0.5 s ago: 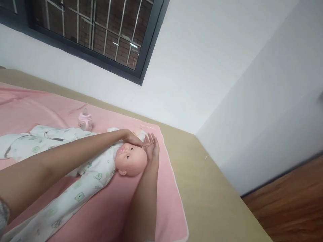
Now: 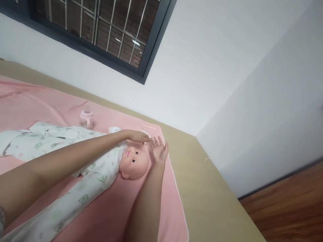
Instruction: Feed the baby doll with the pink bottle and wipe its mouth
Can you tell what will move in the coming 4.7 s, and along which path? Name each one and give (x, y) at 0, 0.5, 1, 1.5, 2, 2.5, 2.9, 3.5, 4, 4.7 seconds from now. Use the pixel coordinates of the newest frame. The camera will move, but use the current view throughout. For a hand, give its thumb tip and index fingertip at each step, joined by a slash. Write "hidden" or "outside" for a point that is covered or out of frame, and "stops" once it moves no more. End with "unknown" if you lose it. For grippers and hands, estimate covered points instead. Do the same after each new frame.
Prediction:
white folded wipe: (145, 136) (145, 136) (148, 133) (130, 127) (115, 132) (121, 151) (122, 149) (124, 147) (125, 147) (127, 147)
left hand: (155, 143)/(147, 147) (123, 121)/(126, 128) (114, 113)/(120, 121) (123, 132)/(126, 121) (122, 136)/(119, 135) (123, 153)/(120, 155) (121, 151)/(120, 153) (122, 149)/(124, 151) (123, 148)/(128, 151) (126, 148)/(131, 151)
right hand: (166, 140)/(158, 137) (156, 136)/(150, 135) (156, 133)/(151, 132) (140, 126)/(135, 126) (138, 124)/(132, 123) (139, 139)/(136, 139) stops

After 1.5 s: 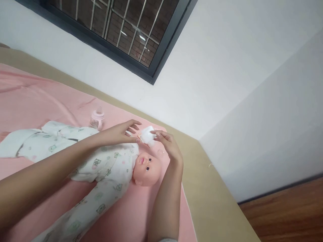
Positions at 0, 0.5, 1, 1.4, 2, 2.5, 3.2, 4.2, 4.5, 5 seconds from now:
white folded wipe: (147, 134) (132, 139) (136, 158) (137, 156) (138, 154) (139, 153) (141, 153) (142, 157) stops
left hand: (141, 140)/(141, 126) (140, 144)/(134, 141) (138, 161)/(135, 162) (136, 158)/(135, 160) (136, 155)/(137, 158) (138, 155)/(142, 157) (140, 155)/(144, 157) (143, 159)/(144, 162) stops
right hand: (157, 133)/(151, 132) (156, 132)/(149, 129) (149, 144)/(146, 143) stops

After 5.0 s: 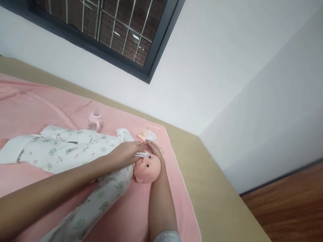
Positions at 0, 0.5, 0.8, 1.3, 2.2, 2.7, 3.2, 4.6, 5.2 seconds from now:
white folded wipe: (142, 155) (139, 147) (130, 137) (132, 131) (162, 140) (153, 130) (150, 134) stops
left hand: (142, 156)/(143, 160) (140, 148)/(141, 152) (137, 139)/(139, 133) (136, 135)/(137, 123) (91, 101)/(88, 96) (94, 104)/(91, 98) (95, 105)/(91, 99) (96, 126)/(93, 112) (96, 126)/(95, 112)
right hand: (148, 142)/(147, 142) (149, 142)/(146, 142) (152, 141)/(146, 141) (151, 135)/(147, 134) (165, 142)/(165, 141) (160, 138)/(158, 134) (159, 141)/(157, 138) (159, 145)/(161, 143) (160, 144)/(161, 143)

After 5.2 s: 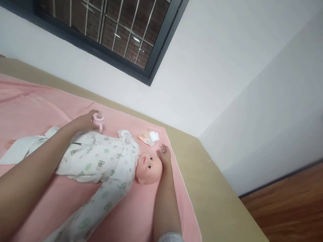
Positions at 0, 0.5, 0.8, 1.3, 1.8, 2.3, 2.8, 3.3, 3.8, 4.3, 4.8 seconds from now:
pink baby bottle: (97, 122) (100, 121) (116, 121) (132, 130) (131, 130) (131, 131) stops
clear bottle cap: (163, 149) (166, 142) (169, 137) (150, 128) (152, 128) (142, 131) stops
left hand: (98, 127)/(98, 114) (101, 126)/(103, 117) (117, 127)/(120, 116) (132, 138)/(137, 122) stops

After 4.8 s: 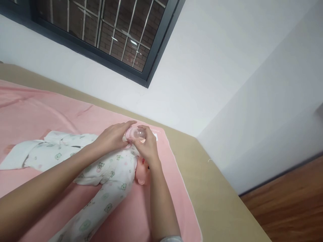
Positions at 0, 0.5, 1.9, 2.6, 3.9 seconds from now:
right hand: (129, 139)/(137, 128) (133, 140)/(138, 123) (135, 140)/(138, 125) (134, 140)/(138, 125) (130, 140)/(145, 120)

